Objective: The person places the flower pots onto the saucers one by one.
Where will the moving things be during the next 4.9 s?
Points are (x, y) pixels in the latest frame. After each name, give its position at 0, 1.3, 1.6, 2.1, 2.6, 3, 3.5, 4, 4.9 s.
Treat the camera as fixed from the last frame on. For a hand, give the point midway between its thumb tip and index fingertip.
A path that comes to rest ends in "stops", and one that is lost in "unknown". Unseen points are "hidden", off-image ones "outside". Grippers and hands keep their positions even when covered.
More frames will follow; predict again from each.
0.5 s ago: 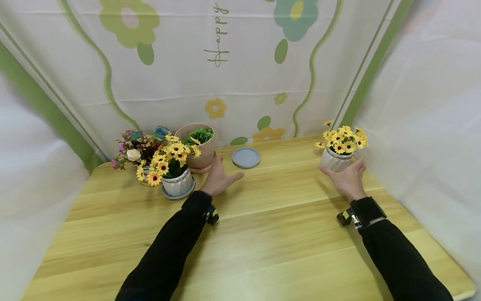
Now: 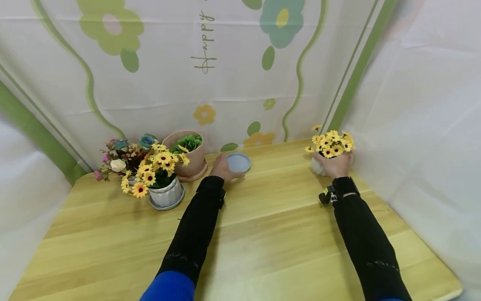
blue-gray round saucer: (238, 163) (240, 185) (238, 198) (230, 220) stops
white pot with yellow daisies: (330, 153) (328, 153) (328, 152) (328, 153) (319, 156) (309, 159) (289, 165) (267, 172) (243, 182)
left hand: (232, 163) (236, 184) (235, 198) (226, 219) stops
right hand: (332, 147) (333, 149) (333, 149) (333, 150) (324, 152) (303, 157) (283, 165) (262, 173) (236, 183)

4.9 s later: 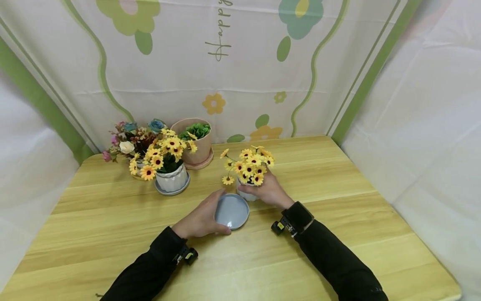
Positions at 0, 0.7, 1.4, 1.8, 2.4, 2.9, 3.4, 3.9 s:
blue-gray round saucer: (232, 212) (231, 212) (230, 216) (228, 217) (230, 216) (232, 193) (234, 177) (234, 166)
white pot with yellow daisies: (250, 174) (241, 179) (231, 191) (227, 196) (228, 194) (231, 173) (233, 157) (232, 148)
left hand: (229, 210) (231, 211) (230, 211) (231, 213) (237, 207) (237, 184) (235, 165) (227, 155)
right hand: (243, 175) (232, 180) (221, 195) (219, 202) (218, 201) (222, 180) (225, 163) (223, 151)

